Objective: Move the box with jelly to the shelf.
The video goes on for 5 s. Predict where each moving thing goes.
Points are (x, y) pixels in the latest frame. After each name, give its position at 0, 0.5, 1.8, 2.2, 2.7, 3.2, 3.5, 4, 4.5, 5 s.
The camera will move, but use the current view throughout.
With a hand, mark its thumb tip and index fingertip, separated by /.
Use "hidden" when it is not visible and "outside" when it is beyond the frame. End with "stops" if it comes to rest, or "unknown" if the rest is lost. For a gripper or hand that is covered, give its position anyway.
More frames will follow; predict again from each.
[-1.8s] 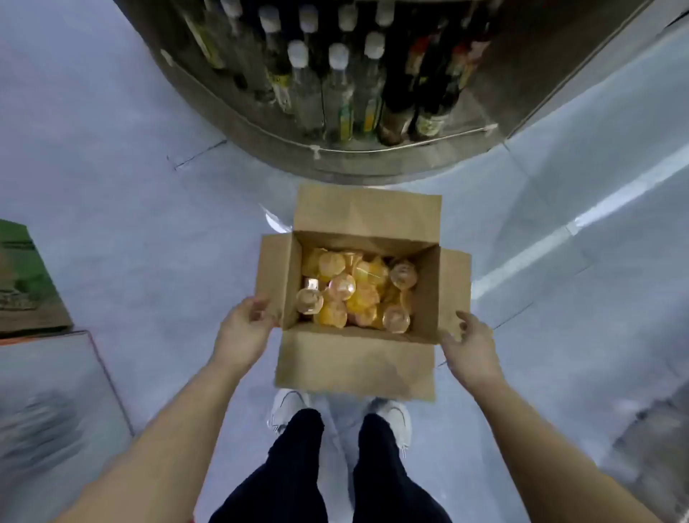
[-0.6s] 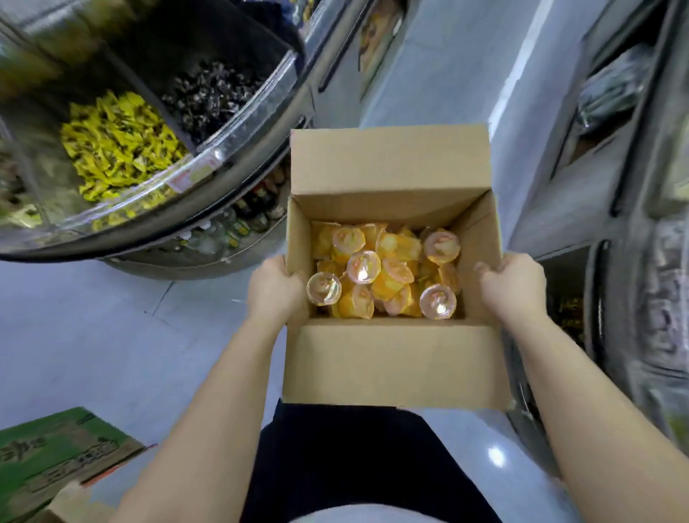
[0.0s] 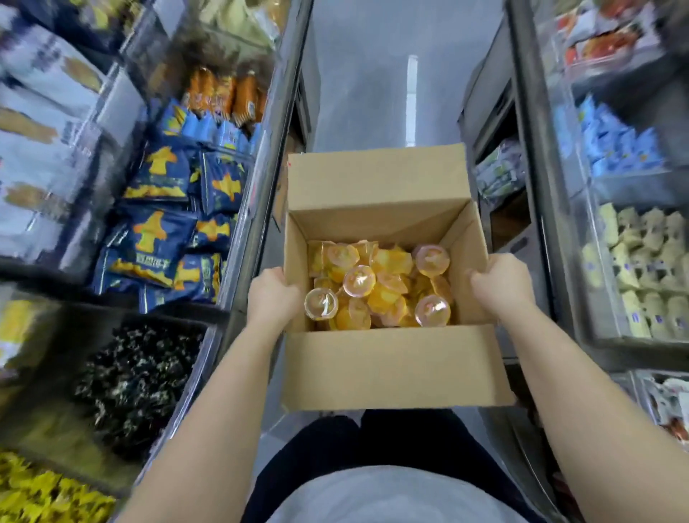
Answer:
open cardboard box: (385, 278) (425, 66) outside outside outside outside outside outside outside outside
left hand: (289, 289)/(293, 288) (348, 71)/(354, 74) outside outside outside outside outside outside outside outside
right hand: (477, 273)/(476, 282) (491, 65)/(493, 74) outside outside outside outside outside outside outside outside

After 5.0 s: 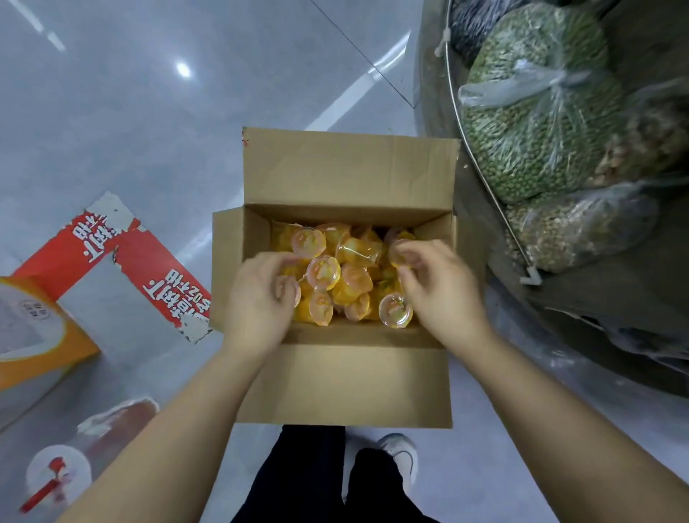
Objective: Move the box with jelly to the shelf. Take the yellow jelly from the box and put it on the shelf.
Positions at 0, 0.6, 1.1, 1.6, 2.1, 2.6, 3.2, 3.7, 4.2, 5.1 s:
yellow jelly cup: (361, 250) (387, 257) hidden hidden hidden hidden hidden hidden hidden hidden
left hand: (288, 278)/(297, 254) (324, 287)/(314, 253) unknown
right hand: (403, 266)/(398, 243) (378, 272)/(389, 249) unknown

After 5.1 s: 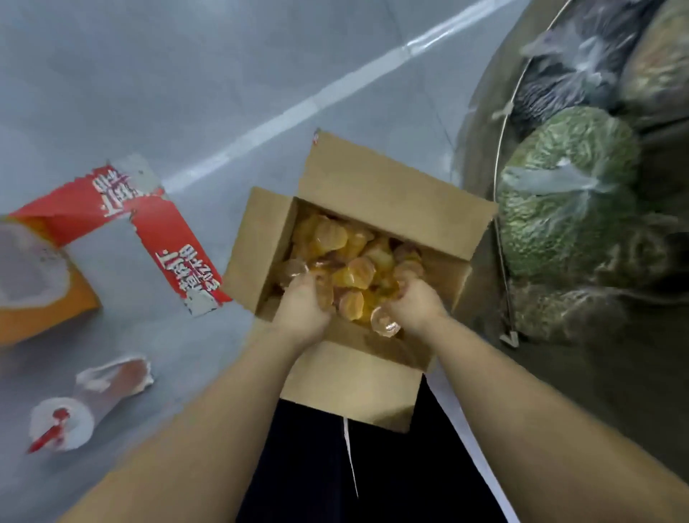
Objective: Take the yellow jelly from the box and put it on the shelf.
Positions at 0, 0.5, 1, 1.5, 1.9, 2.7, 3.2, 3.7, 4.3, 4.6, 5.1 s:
left hand: (333, 301)/(328, 276) (342, 254)/(329, 232) unknown
right hand: (378, 299)/(392, 278) (357, 288)/(370, 262) unknown

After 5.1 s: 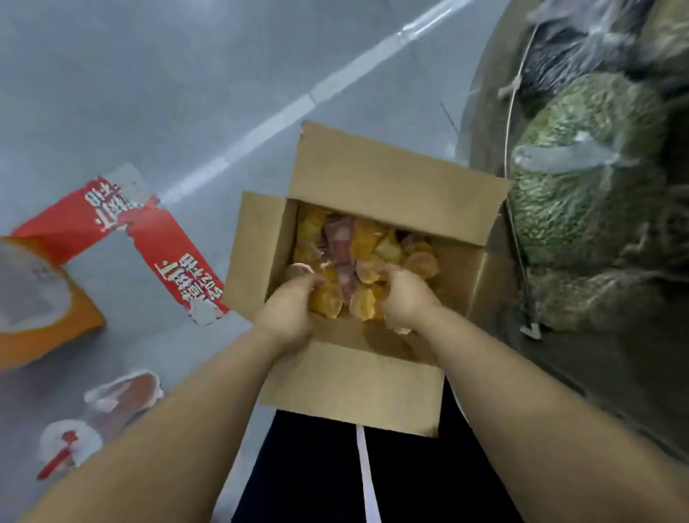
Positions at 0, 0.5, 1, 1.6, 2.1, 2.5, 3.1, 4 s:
yellow jelly cup: (326, 299) (344, 277) hidden hidden hidden hidden hidden hidden
yellow jelly cup: (371, 270) (380, 288) hidden hidden hidden hidden hidden hidden
left hand: (308, 310)/(323, 278) (348, 296)/(344, 263) unknown

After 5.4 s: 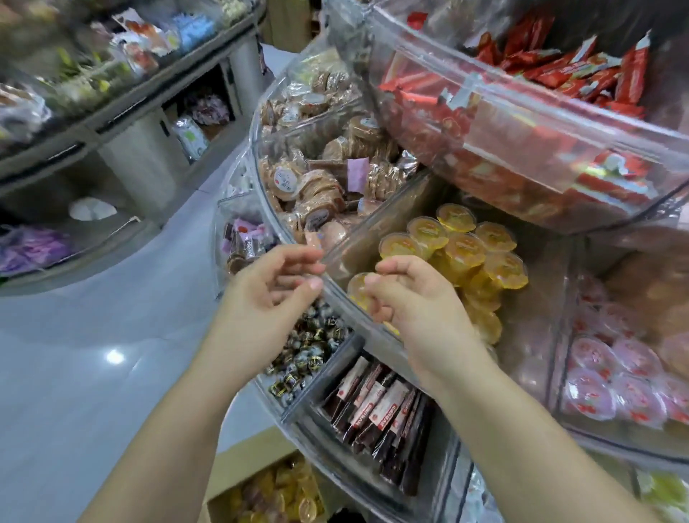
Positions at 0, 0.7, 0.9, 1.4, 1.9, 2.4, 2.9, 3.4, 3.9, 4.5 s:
yellow jelly cup: hidden hidden hidden (268, 519) (178, 501) (175, 427) (444, 275) (448, 274) (458, 279) hidden
yellow jelly cup: hidden hidden (275, 503) (280, 501) (217, 487) (257, 444) (496, 299) (486, 298) (490, 301) (499, 297)
left hand: (321, 283)/(333, 257) outside outside/(251, 520) outside/(268, 508) (204, 508)/(185, 482) (259, 421)/(226, 370) (440, 302)/(442, 246) (443, 301)/(450, 251) (461, 312)/(486, 265) (486, 321)/(499, 271)
right hand: (363, 279)/(369, 269) (284, 514)/(284, 512) (284, 512)/(275, 490) (284, 515)/(281, 494) (215, 510)/(219, 478) (249, 434)/(261, 383) (447, 304)/(458, 285) (467, 309)/(475, 294) (479, 322)/(490, 292) (581, 304)/(590, 289)

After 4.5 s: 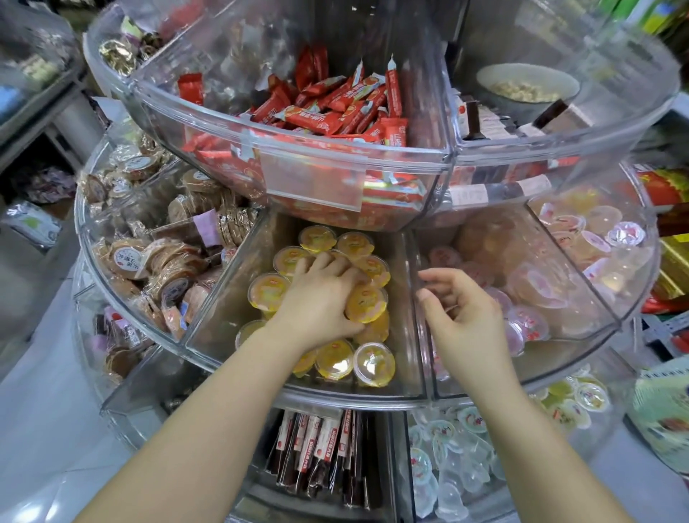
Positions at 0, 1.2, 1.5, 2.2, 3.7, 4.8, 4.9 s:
yellow jelly cup: hidden (320, 300) (323, 302) (265, 335) hidden hidden hidden
yellow jelly cup: (366, 303) (370, 310) (371, 308) (313, 348) hidden hidden hidden
left hand: (368, 326)/(365, 275) (311, 317)/(323, 277) (313, 318)/(325, 275) (81, 480)/(70, 473) outside outside outside
right hand: (420, 289)/(416, 278) (384, 292)/(376, 280) (387, 294)/(378, 281) (143, 436)/(120, 437) outside outside outside

